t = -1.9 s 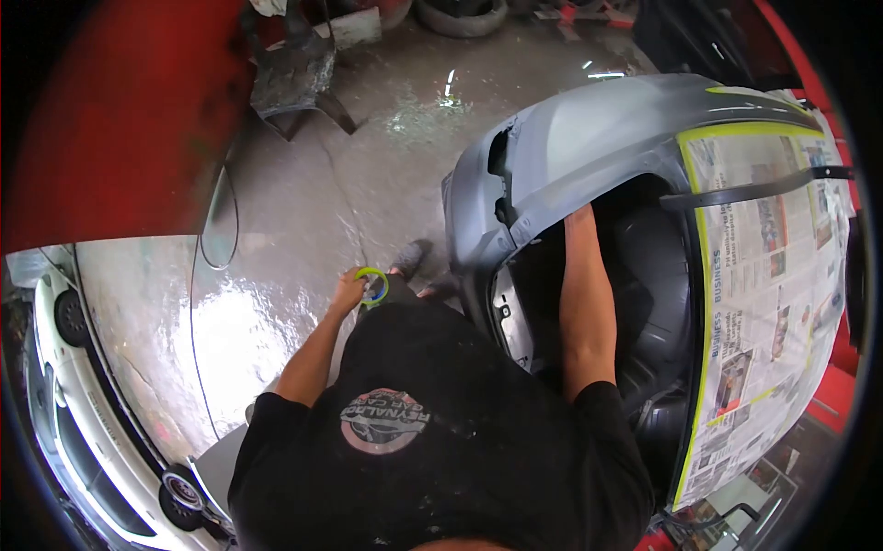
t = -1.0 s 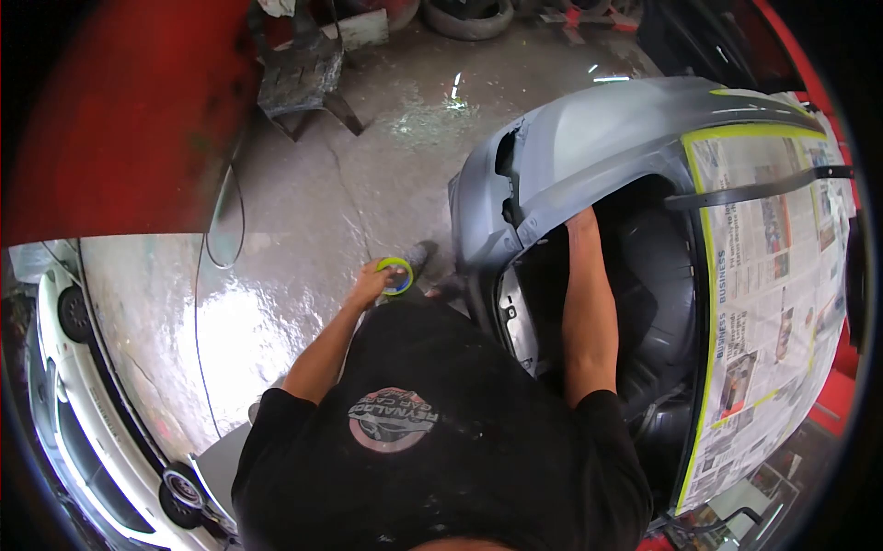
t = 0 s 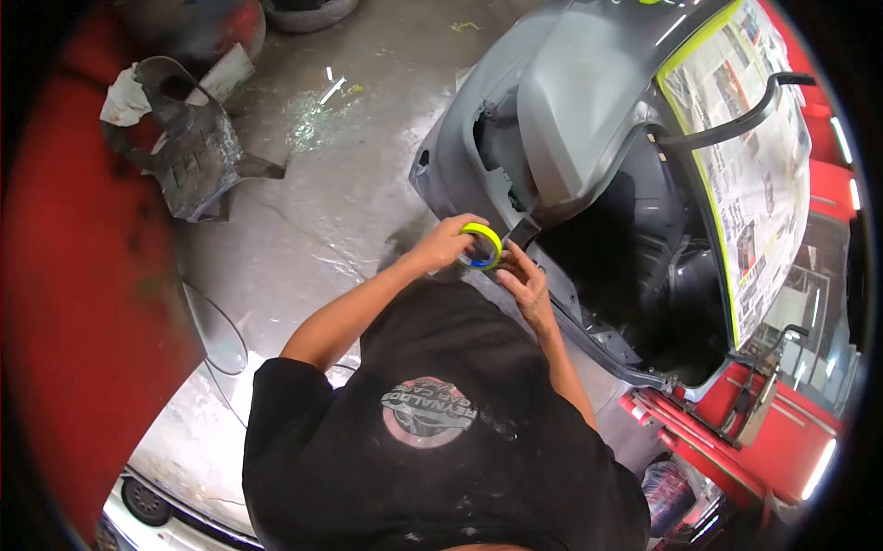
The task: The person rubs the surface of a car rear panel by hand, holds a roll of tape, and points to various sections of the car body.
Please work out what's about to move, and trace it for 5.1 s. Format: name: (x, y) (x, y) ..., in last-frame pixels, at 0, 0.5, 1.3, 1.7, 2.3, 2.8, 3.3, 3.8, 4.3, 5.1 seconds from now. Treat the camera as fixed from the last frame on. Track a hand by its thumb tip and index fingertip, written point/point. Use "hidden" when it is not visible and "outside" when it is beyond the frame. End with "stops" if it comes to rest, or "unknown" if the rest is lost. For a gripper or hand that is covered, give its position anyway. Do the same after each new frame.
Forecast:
roll of yellow-green masking tape: (479, 247) (505, 275) (515, 321) (511, 324) (511, 316) (511, 323) (509, 319) (508, 320) (509, 318) (507, 311)
left hand: (470, 241)/(486, 226) (491, 228)/(494, 199) (561, 109)/(538, 76) (565, 127)/(531, 86) (561, 155)/(531, 110) (556, 95)/(535, 70) (564, 122)/(538, 87) (561, 84)/(539, 60) (567, 93)/(549, 65) (553, 123)/(533, 85)
right hand: (505, 270)/(505, 249) (512, 282)/(511, 280) (515, 332)/(518, 328) (512, 335)/(515, 327) (513, 322)/(516, 316) (514, 333)/(516, 327) (511, 327)/(515, 322) (511, 329)/(516, 325) (511, 325)/(516, 323) (510, 320)/(511, 313)

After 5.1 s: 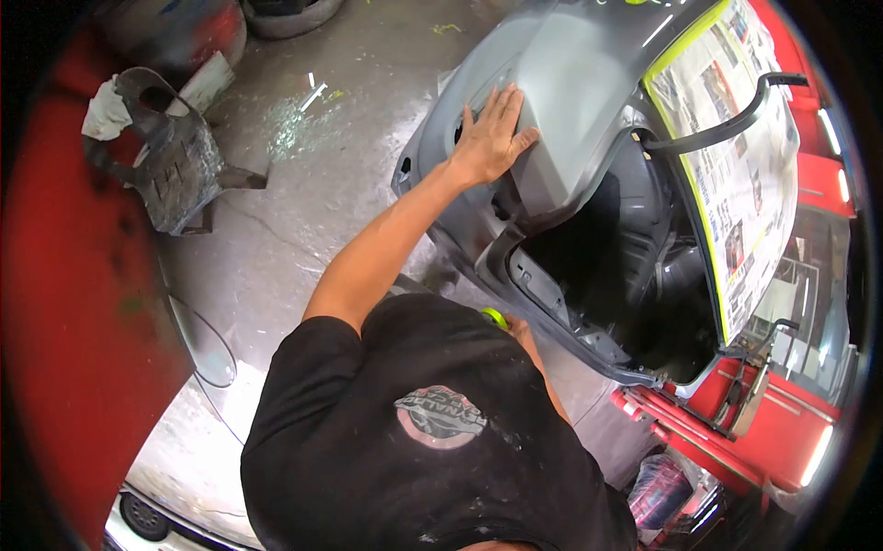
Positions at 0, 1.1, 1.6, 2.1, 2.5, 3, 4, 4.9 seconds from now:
left hand: (536, 132)/(515, 92) (550, 167)/(518, 113) (545, 151)/(519, 106) (533, 134)/(508, 94) (542, 250)/(533, 196) (537, 161)/(509, 116) (354, 286)/(347, 284) (395, 245)/(391, 247)

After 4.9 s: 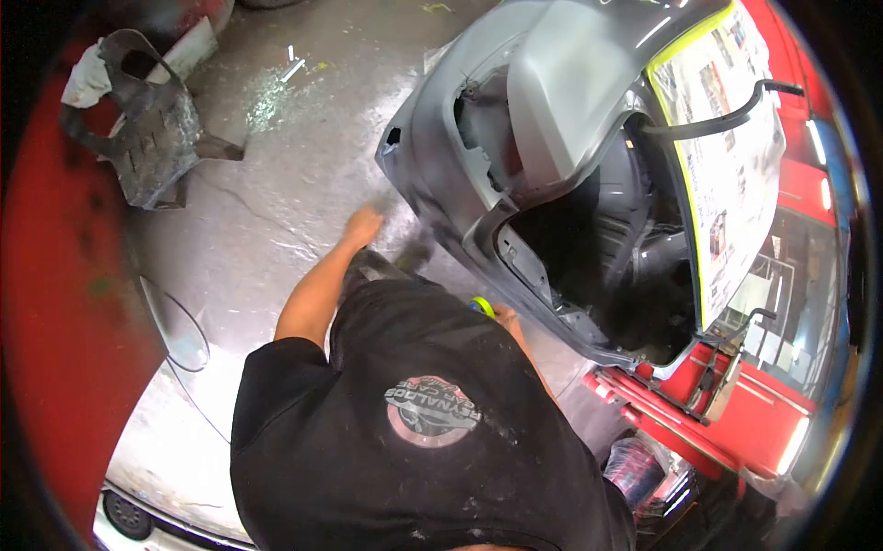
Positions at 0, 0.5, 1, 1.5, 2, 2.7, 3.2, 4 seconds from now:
roll of yellow-green masking tape: (483, 309) (468, 322) (440, 340) (395, 331) (379, 334) (383, 326) (380, 334) (373, 336)
left hand: (381, 216)/(376, 219) (323, 267)/(316, 271) (344, 278)/(337, 275) (316, 237)/(312, 233) (307, 226)/(302, 224) (333, 210)/(332, 206) (492, 106)/(499, 65) (511, 240)/(544, 206)
right hand: (481, 317)/(487, 314) (467, 327)/(470, 326) (440, 341)/(441, 341) (391, 334)/(399, 331) (374, 339)/(383, 333) (378, 333)/(386, 328) (371, 339)/(379, 333) (365, 342)/(375, 335)

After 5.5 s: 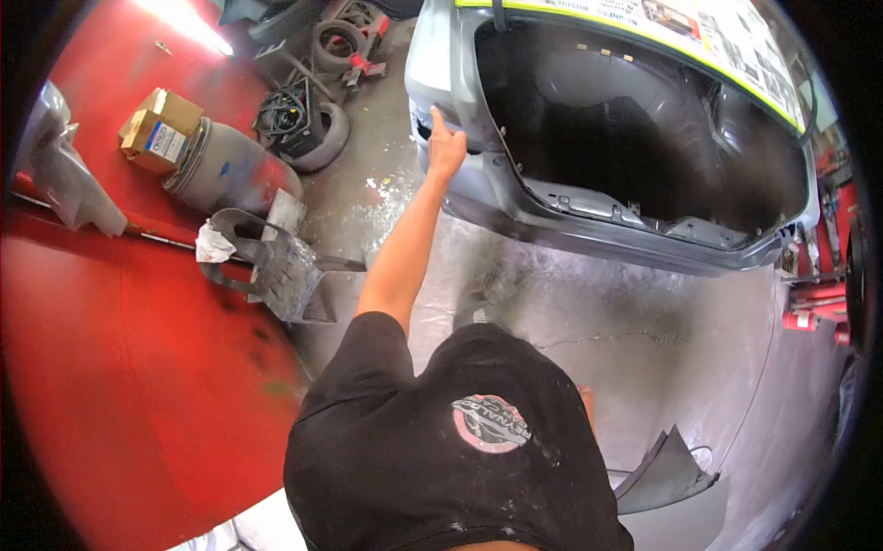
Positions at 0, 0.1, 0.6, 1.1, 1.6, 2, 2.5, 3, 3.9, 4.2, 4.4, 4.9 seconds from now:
roll of yellow-green masking tape: hidden hidden hidden (647, 317) (695, 328) (741, 334) (807, 270) (817, 248) (812, 236) (814, 233) (809, 237) (809, 229)
left hand: (459, 136)/(430, 110) (460, 130)/(430, 103) (430, 119)/(412, 93) (449, 209)/(440, 210) (622, 244)/(614, 245) (786, 230)/(781, 223) (810, 210)/(806, 199) stops
right hand: (566, 390)/(569, 389) (570, 387)/(573, 386) (609, 362)/(609, 363) (645, 321)/(648, 321) (691, 330)/(700, 324) (743, 329)/(744, 323) (801, 265)/(812, 256) (814, 242)/(820, 226) (812, 236)/(812, 222) (814, 234)/(816, 218) (813, 231)/(810, 219) (818, 207)/(808, 213)

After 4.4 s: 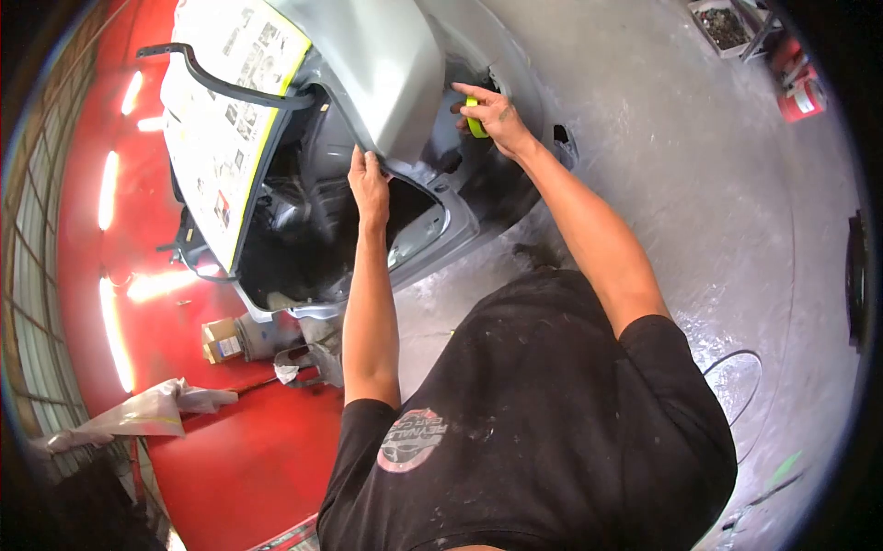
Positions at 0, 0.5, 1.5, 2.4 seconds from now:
roll of yellow-green masking tape: (476, 117) (466, 104) (476, 88) (479, 83)
right hand: (461, 107)/(451, 88) (421, 65)/(441, 87) (456, 107)/(420, 66) (455, 99)/(426, 51)

